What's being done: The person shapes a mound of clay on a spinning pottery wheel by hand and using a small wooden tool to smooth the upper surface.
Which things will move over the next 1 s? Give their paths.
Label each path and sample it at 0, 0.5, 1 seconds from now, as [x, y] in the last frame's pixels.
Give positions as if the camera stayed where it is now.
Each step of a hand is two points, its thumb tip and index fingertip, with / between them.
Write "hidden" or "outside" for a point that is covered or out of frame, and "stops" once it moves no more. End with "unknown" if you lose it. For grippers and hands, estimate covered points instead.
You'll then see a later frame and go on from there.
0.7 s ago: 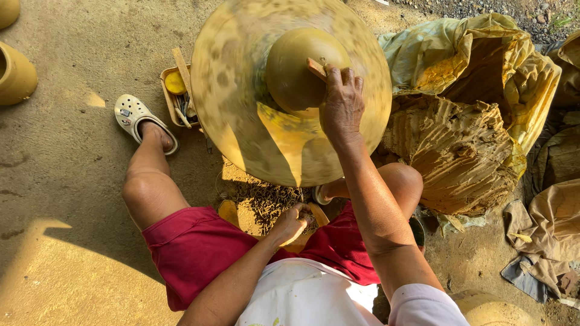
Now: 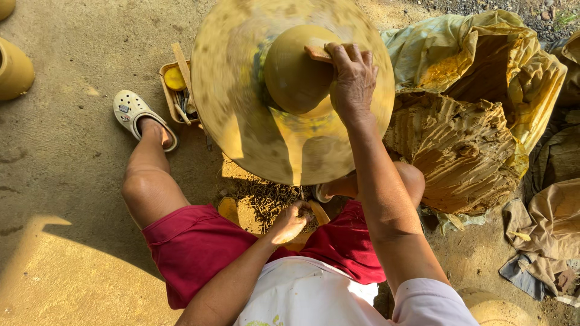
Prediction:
small flat wooden smoothing tool: [319, 54] [302, 92] [455, 204]
left hand: [310, 217]/[309, 208] [312, 219]/[308, 208] [309, 205]/[311, 193]
right hand: [339, 58]/[329, 46] [328, 91]/[318, 78] [463, 200]/[463, 201]

